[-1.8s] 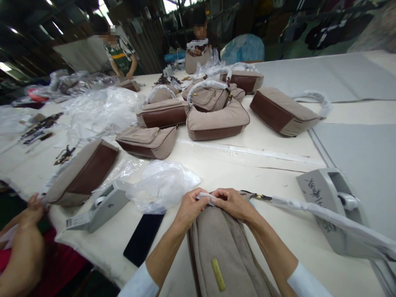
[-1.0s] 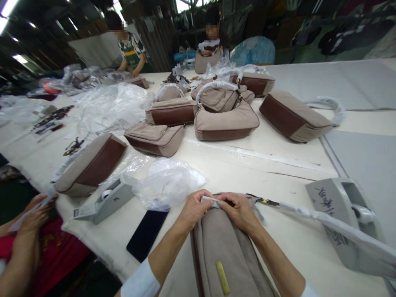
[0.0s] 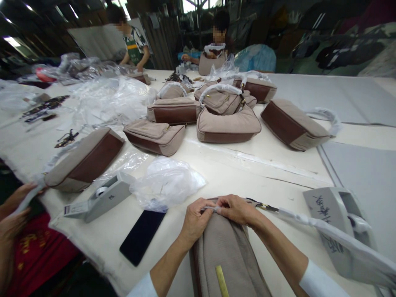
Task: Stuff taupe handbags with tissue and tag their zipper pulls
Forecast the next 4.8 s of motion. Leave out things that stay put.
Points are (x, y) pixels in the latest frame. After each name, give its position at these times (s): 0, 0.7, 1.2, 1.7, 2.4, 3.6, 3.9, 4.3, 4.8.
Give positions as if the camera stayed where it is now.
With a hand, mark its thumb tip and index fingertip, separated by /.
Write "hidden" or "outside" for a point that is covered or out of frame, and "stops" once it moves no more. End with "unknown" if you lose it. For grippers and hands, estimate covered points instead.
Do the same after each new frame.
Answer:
taupe handbag with wrapped strap: (224, 256) (224, 260) (229, 253) (227, 254) (224, 254) (219, 261) (220, 261) (220, 264) (220, 274)
small white tissue piece: (212, 209) (209, 212) (209, 215) (208, 215) (206, 215) (211, 218) (211, 226) (214, 218) (213, 220)
left hand: (211, 209)/(217, 209) (213, 215)/(215, 218) (214, 217)/(208, 217) unknown
right hand: (221, 211)/(218, 213) (215, 214)/(216, 218) outside outside outside (214, 220)/(218, 224) (216, 223)/(218, 227) (215, 227)/(219, 220) (207, 221)/(221, 219)

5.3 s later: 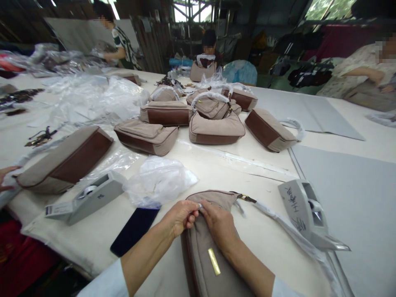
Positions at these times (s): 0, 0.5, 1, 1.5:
taupe handbag with wrapped strap: (213, 247) (217, 246) (216, 244) (218, 237)
left hand: (202, 205)/(197, 210) (200, 200)/(197, 212) (201, 196)/(199, 207) (208, 202)/(203, 206)
right hand: (203, 209)/(200, 204) (204, 207)/(201, 208) (212, 206)/(209, 195) (209, 202)/(206, 202)

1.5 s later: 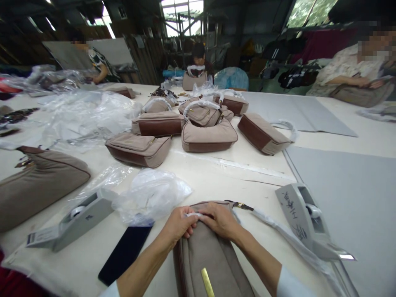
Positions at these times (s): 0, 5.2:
taupe handbag with wrapped strap: (212, 257) (172, 122)
taupe handbag with wrapped strap: (264, 134) (236, 231)
left hand: (199, 217)/(195, 222) (142, 198)/(140, 197)
right hand: (201, 217)/(198, 217) (206, 270)/(202, 257)

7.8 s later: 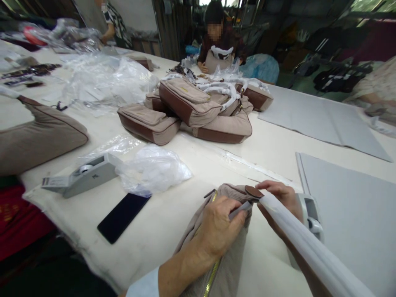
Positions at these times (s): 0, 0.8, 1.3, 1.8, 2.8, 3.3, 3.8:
taupe handbag with wrapped strap: (217, 243) (178, 289) (184, 282) (186, 280) (186, 273) (185, 269) (185, 267)
small white tissue piece: (239, 210) (245, 270) (244, 268) (241, 266) (226, 253) stops
left hand: (243, 211)/(245, 214) (238, 272)/(233, 274) (249, 270)/(247, 282) (243, 258)/(240, 270) (234, 259)/(233, 255) (228, 257)/(232, 261) (221, 258)/(229, 261)

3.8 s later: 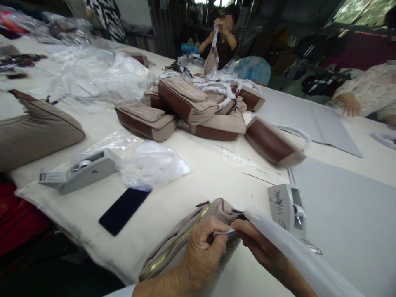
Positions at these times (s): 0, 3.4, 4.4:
small white tissue piece: (225, 232) hidden (233, 232)

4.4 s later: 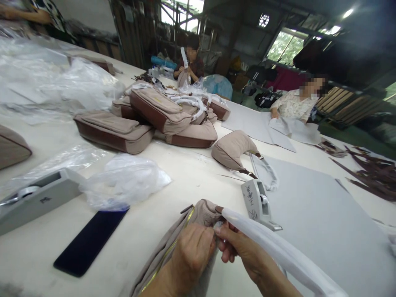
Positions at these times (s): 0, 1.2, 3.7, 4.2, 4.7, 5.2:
taupe handbag with wrapped strap: (179, 252) (184, 256) hidden (196, 248) (196, 233) (194, 228)
small white tissue piece: hidden hidden hidden (201, 198) (197, 189) (187, 190)
left hand: (212, 235)/(217, 239) (216, 232)/(213, 229) (128, 186)/(127, 188) (200, 198)/(198, 198) (198, 188)/(195, 190) (187, 189)/(186, 193)

